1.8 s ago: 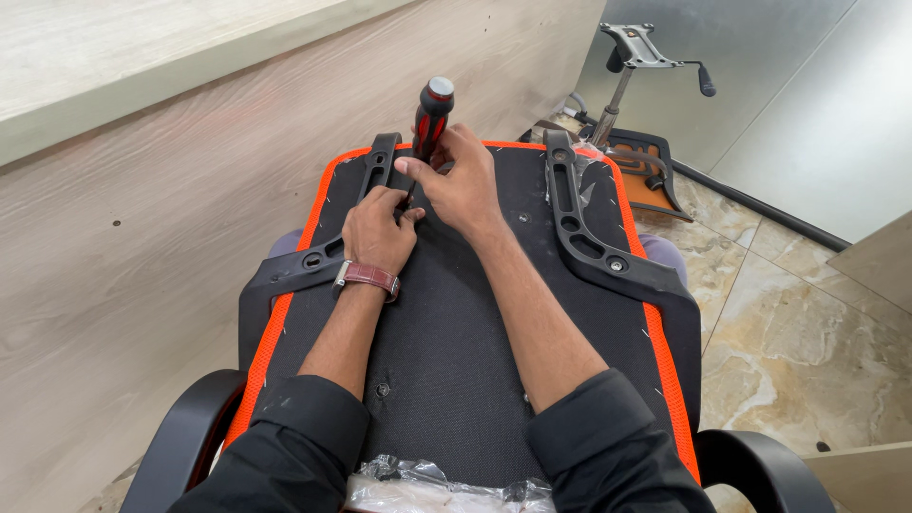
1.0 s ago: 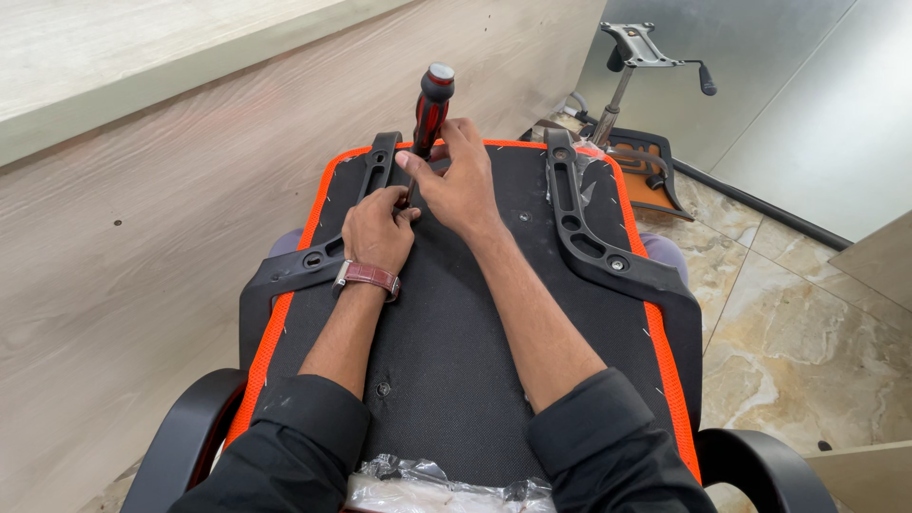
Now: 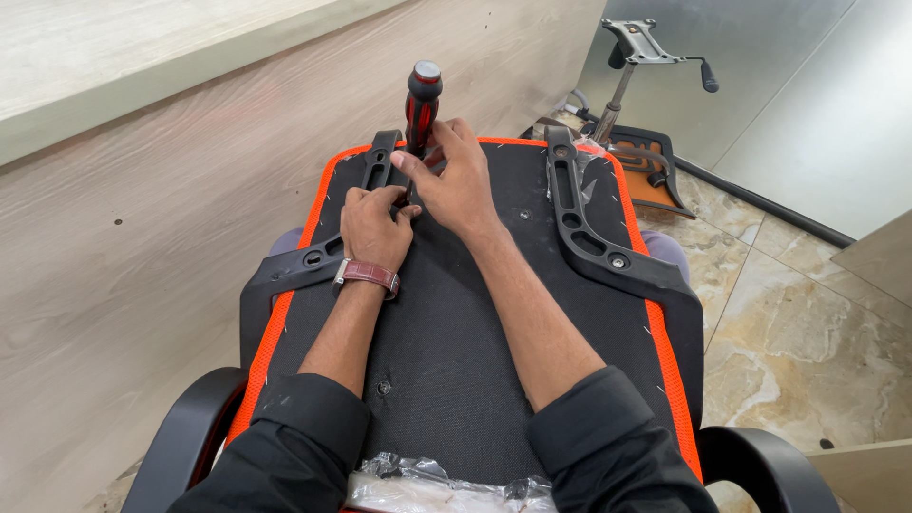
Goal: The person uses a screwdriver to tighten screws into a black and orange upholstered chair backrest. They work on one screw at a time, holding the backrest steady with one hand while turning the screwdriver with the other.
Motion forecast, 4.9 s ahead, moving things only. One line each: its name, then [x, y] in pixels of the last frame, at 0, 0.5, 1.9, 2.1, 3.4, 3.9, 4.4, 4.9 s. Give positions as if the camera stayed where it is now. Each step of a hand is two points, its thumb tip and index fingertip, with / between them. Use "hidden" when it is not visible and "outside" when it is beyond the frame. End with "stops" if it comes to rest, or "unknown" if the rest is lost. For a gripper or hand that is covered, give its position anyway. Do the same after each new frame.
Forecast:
red and black screwdriver: [419, 120] [423, 126] [432, 120] [431, 123] [425, 121] [423, 119] [431, 139] [436, 137]
right hand: [397, 158]/[416, 141] [398, 161]/[414, 137] [405, 155]/[422, 124] [404, 159]/[422, 131] [402, 158]/[421, 136] [404, 155]/[417, 135] [399, 161]/[418, 134] [417, 165]/[430, 125]

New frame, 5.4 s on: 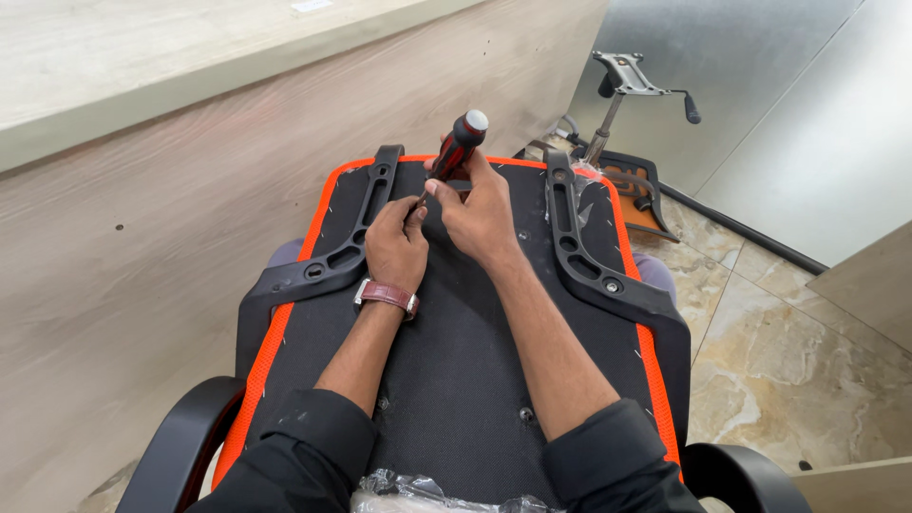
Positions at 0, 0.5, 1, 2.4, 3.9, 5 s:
red and black screwdriver: [450, 155] [449, 155] [445, 155] [416, 153] [442, 141] [434, 153]
right hand: [432, 182]/[445, 136] [425, 182]/[440, 156] [423, 187]/[437, 149] [404, 184]/[418, 155] [423, 174]/[435, 134] [410, 185]/[426, 162]

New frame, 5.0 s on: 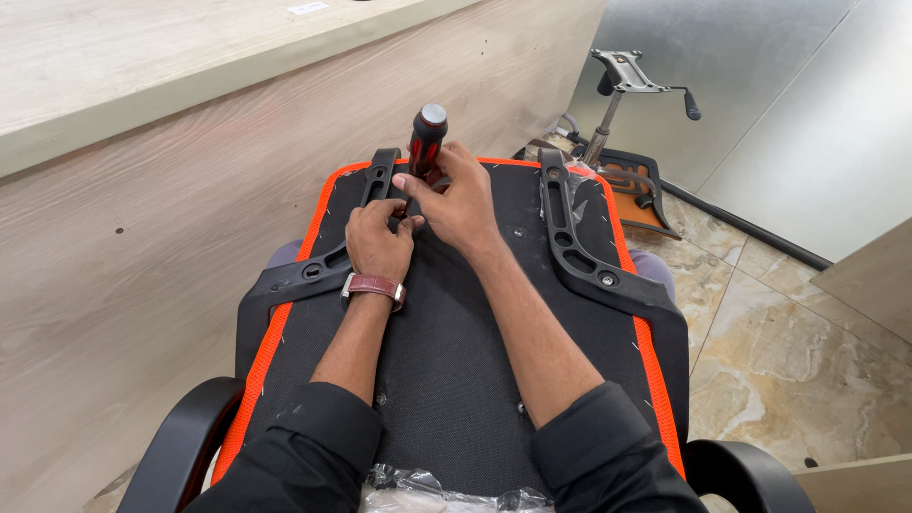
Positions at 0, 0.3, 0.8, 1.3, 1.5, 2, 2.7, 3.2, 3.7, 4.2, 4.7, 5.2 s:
red and black screwdriver: [423, 151] [432, 140] [430, 153] [422, 157] [418, 146] [418, 140] [422, 154] [423, 155] [412, 144] [425, 142] [424, 149] [400, 152]
right hand: [400, 182]/[416, 160] [413, 173]/[422, 147] [403, 185]/[421, 158] [396, 186]/[413, 152] [405, 174]/[411, 139] [401, 174]/[414, 143] [392, 181]/[414, 161] [388, 182]/[409, 156] [399, 181]/[407, 151] [408, 180]/[419, 150] [404, 182]/[416, 161] [398, 187]/[402, 143]

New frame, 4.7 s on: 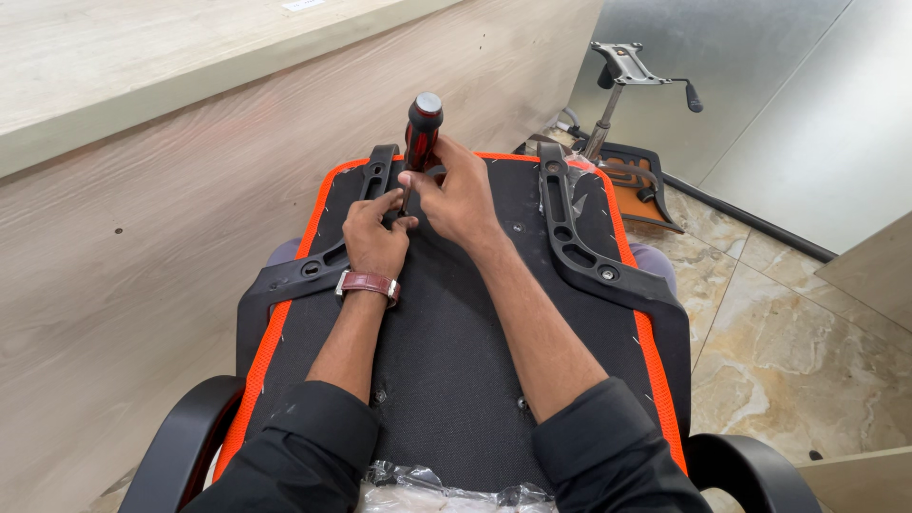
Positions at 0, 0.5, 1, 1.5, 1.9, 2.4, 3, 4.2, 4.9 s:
red and black screwdriver: [419, 143] [394, 146] [382, 152] [434, 134] [421, 140] [433, 141] [432, 138] [418, 122] [418, 128]
right hand: [399, 176]/[411, 155] [392, 181]/[396, 137] [383, 187]/[394, 143] [414, 167]/[427, 131] [407, 172]/[416, 139] [405, 175]/[425, 132] [403, 168]/[423, 146] [400, 155]/[411, 130] [392, 164]/[414, 136]

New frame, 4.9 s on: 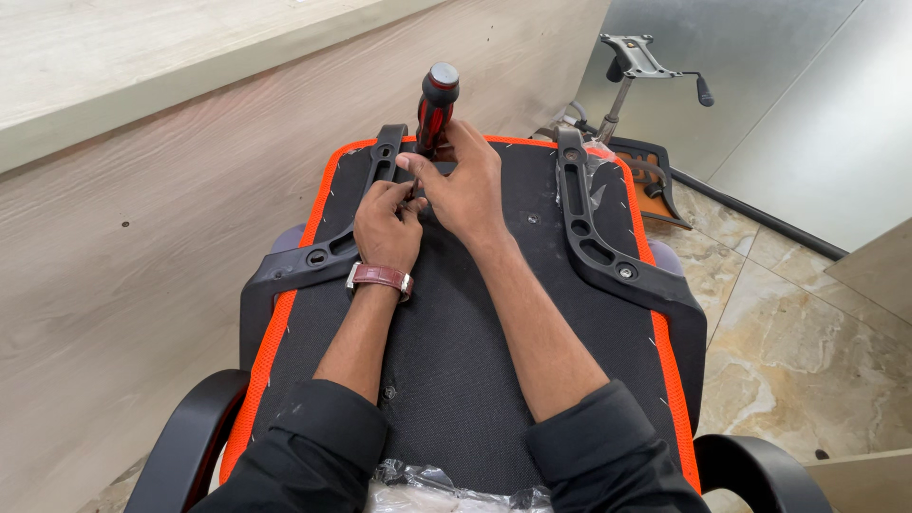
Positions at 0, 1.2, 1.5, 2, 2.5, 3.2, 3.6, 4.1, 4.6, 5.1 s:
red and black screwdriver: [430, 123] [438, 128] [441, 129] [441, 128] [437, 131] [447, 144] [437, 148] [429, 137] [446, 147] [429, 149]
right hand: [404, 159]/[427, 130] [410, 167]/[427, 136] [417, 160]/[428, 117] [414, 160]/[430, 132] [411, 165]/[422, 127] [406, 178]/[428, 141] [427, 189]/[409, 143] [400, 183]/[416, 152] [409, 181]/[429, 154] [401, 190]/[421, 171]

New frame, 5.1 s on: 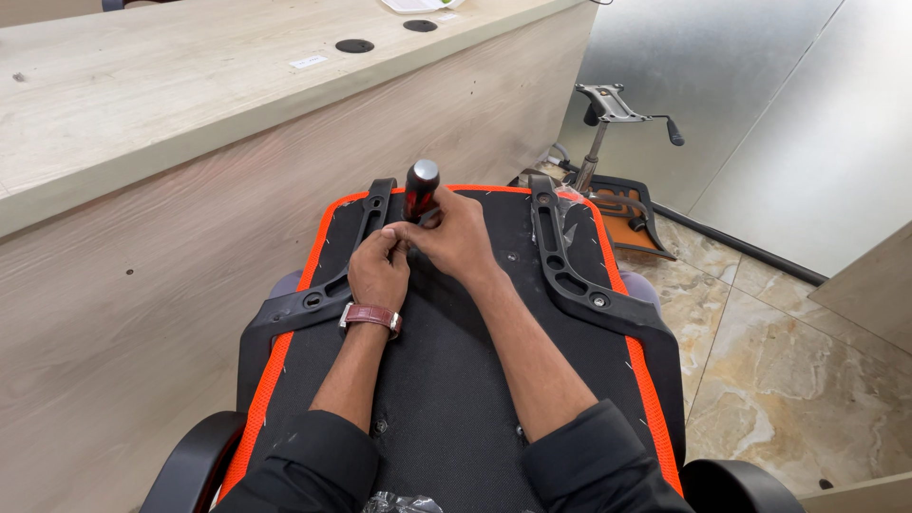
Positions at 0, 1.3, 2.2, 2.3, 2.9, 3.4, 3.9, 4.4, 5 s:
red and black screwdriver: [418, 194] [423, 197] [438, 182] [440, 182] [419, 188] [440, 184] [437, 193] [440, 186] [436, 180]
right hand: [393, 230]/[411, 213] [406, 230]/[412, 214] [405, 212]/[425, 196] [413, 212]/[419, 188] [395, 220]/[400, 197] [418, 218]/[418, 190] [404, 219]/[419, 202] [404, 215]/[425, 207] [402, 208]/[423, 202]

